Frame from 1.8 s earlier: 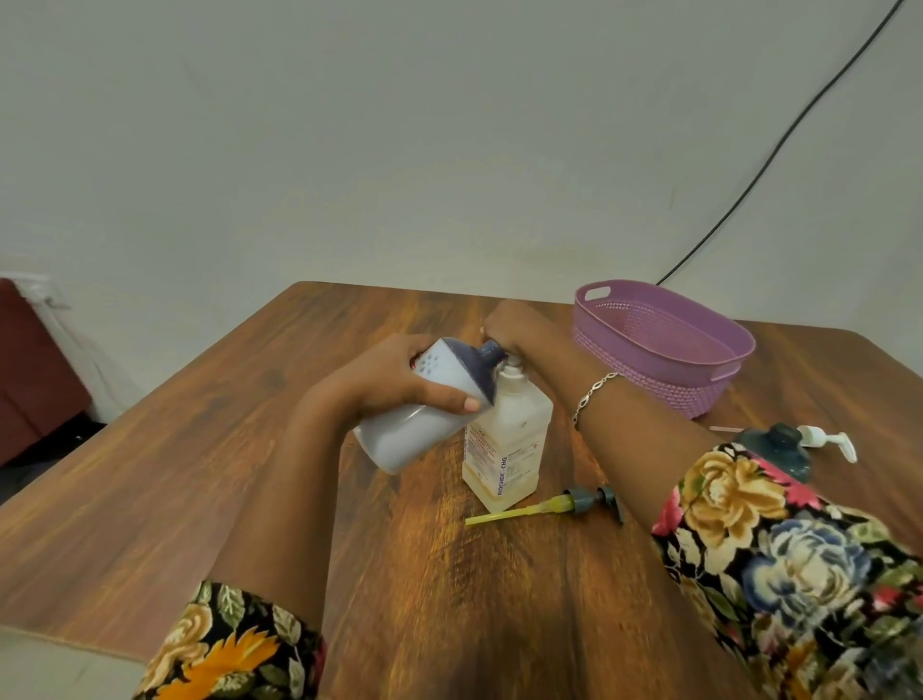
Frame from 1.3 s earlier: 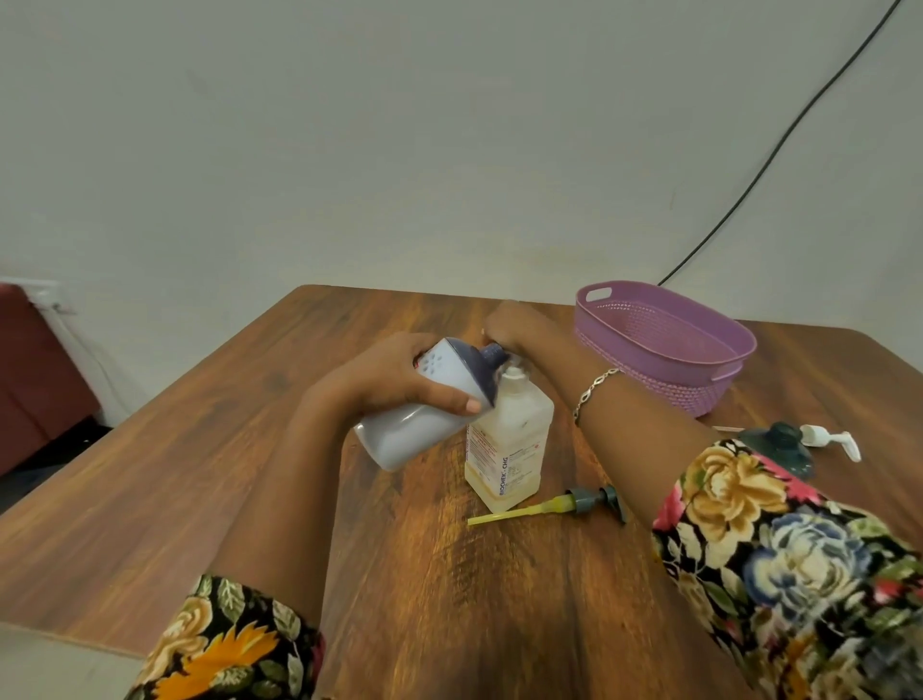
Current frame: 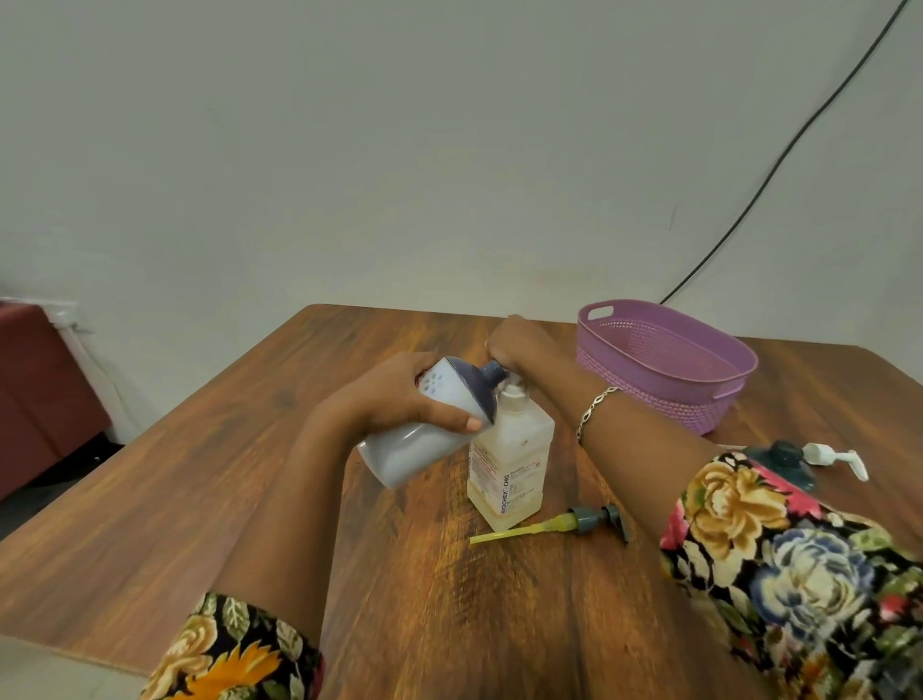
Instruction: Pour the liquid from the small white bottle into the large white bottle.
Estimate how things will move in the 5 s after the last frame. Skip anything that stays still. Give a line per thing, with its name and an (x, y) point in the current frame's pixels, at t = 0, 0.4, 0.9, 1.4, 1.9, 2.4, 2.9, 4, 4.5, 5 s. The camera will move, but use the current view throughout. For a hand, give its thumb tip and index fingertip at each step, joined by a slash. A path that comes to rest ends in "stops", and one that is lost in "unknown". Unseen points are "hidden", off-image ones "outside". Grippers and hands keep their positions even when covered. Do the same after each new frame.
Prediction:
right hand: (496, 350)/(499, 354) (493, 361)/(495, 374) (495, 361)/(496, 377) (477, 334)/(482, 357) (474, 309)/(484, 352) (478, 300)/(503, 350) (475, 347)/(492, 365) (465, 342)/(481, 368) (495, 379)/(496, 380) (507, 377)/(504, 378)

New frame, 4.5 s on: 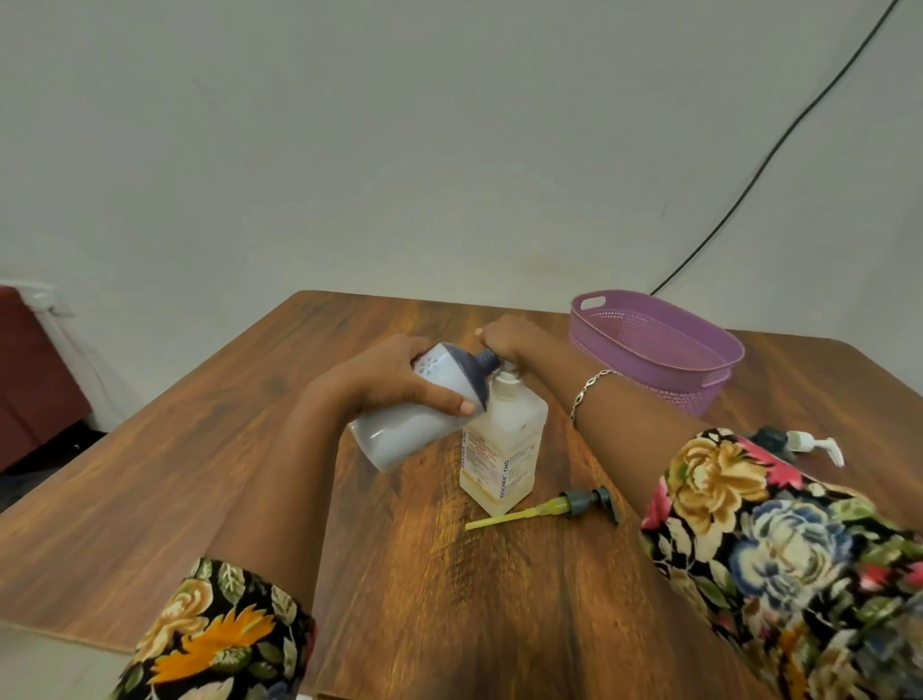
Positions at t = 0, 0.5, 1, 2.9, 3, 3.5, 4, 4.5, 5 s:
right hand: (491, 366)/(491, 367) (503, 364)/(500, 365) (493, 353)/(489, 369) (489, 329)/(487, 340) (488, 327)/(484, 338) (484, 336)/(486, 347) (490, 327)/(484, 331) (489, 339)/(485, 347) (488, 348)/(482, 346)

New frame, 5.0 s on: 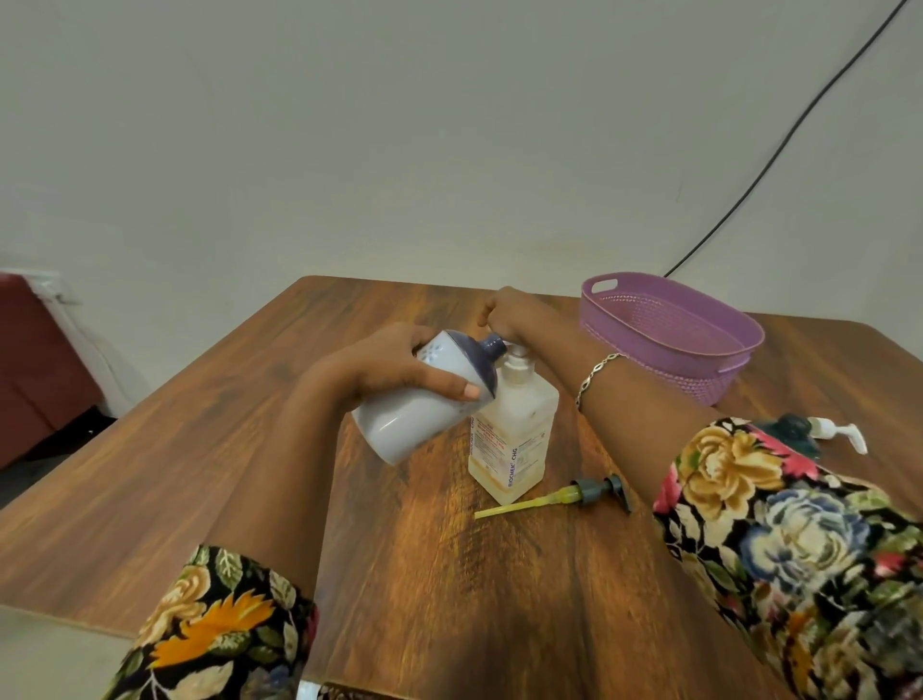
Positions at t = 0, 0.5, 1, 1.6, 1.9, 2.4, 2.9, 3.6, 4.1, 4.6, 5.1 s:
right hand: (496, 331)/(490, 329) (495, 327)/(478, 328) (497, 320)/(488, 325) (491, 333)/(490, 342) (483, 312)/(486, 318) (494, 319)/(491, 331) (494, 327)/(491, 333) (490, 303)/(489, 322) (488, 315)/(494, 331) (489, 306)/(489, 325) (484, 307)/(493, 334)

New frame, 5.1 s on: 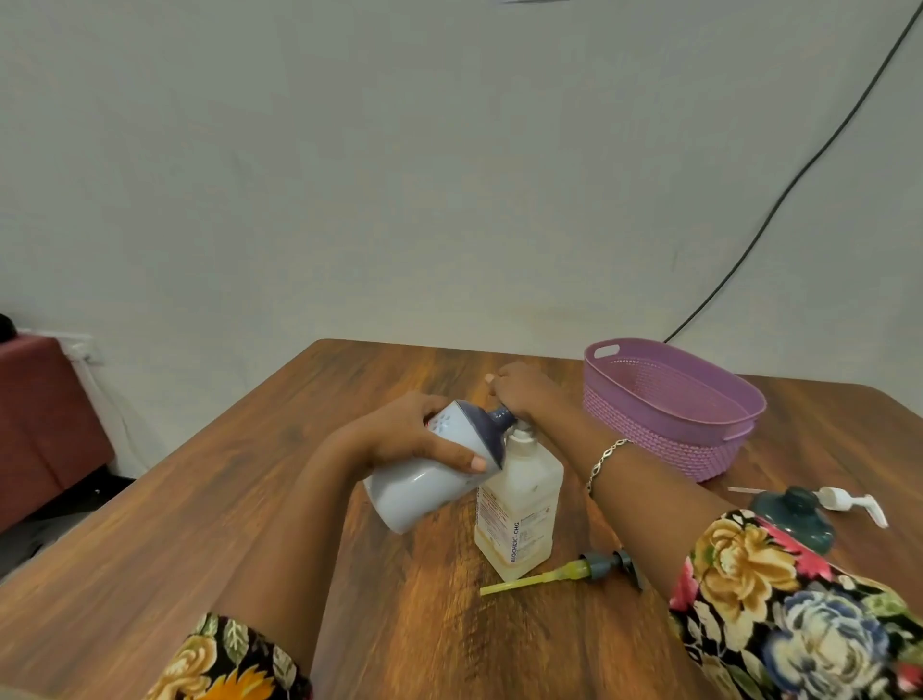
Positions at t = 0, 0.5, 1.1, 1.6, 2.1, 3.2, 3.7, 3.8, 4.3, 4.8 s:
right hand: (488, 375)/(497, 401) (489, 371)/(495, 393) (488, 366)/(495, 396) (488, 374)/(495, 404) (486, 384)/(490, 394) (475, 392)/(482, 406) (469, 376)/(489, 418) (467, 368)/(493, 418) (465, 368)/(490, 420) (465, 369)/(492, 410)

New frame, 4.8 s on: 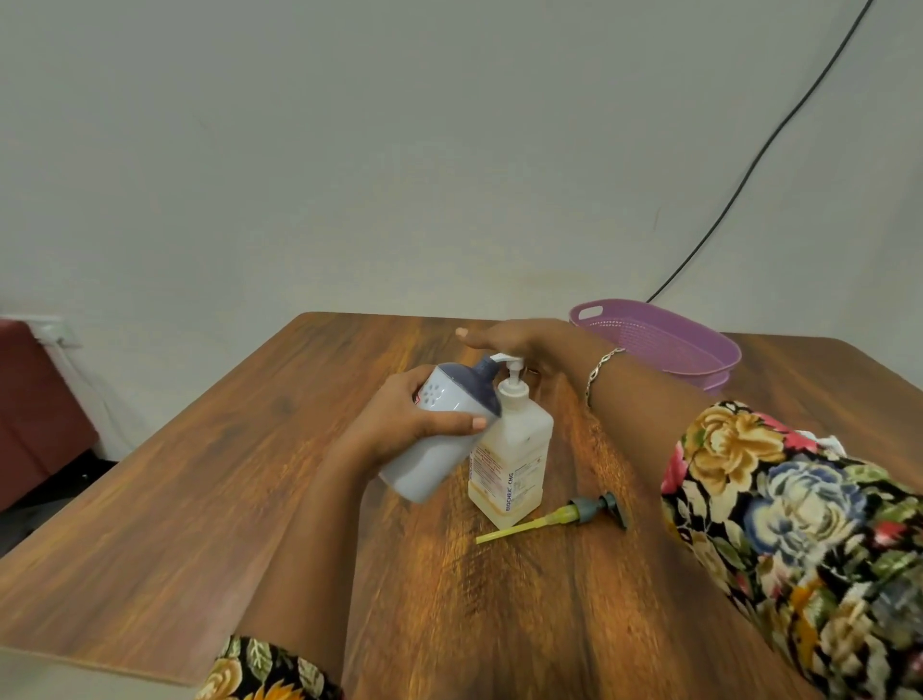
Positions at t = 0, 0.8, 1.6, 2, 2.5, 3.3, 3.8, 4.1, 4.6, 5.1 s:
right hand: (455, 332)/(482, 372) (473, 364)/(486, 378) (465, 347)/(488, 365) (474, 361)/(499, 377) (471, 356)/(493, 378) (449, 347)/(474, 372) (459, 372)/(477, 383) (449, 355)/(470, 371) (452, 333)/(479, 376) (454, 342)/(476, 380)

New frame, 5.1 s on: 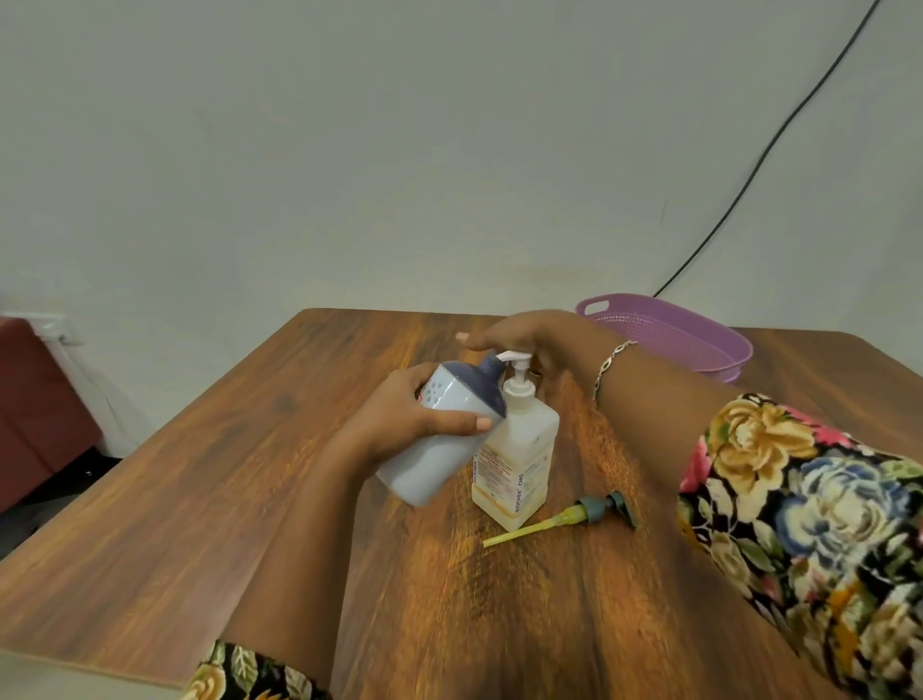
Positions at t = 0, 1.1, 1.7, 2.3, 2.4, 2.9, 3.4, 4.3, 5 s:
white bottle with dark purple top: (441, 432) (440, 426) (438, 430) (435, 429) (435, 432) (432, 427) (436, 431) (440, 441) (463, 449)
left hand: (491, 427)/(473, 388) (490, 419)/(472, 386) (483, 423)/(468, 390) (480, 417)/(463, 388) (478, 420)/(464, 389) (475, 419)/(464, 388) (477, 427)/(468, 392) (477, 438)/(476, 400) (494, 440)/(474, 397)
right hand: (461, 339)/(483, 378) (456, 316)/(481, 353) (456, 323)/(483, 373) (454, 321)/(488, 372) (459, 327)/(488, 363) (460, 337)/(484, 372) (472, 343)/(503, 356) (474, 350)/(471, 368) (465, 292)/(477, 360)

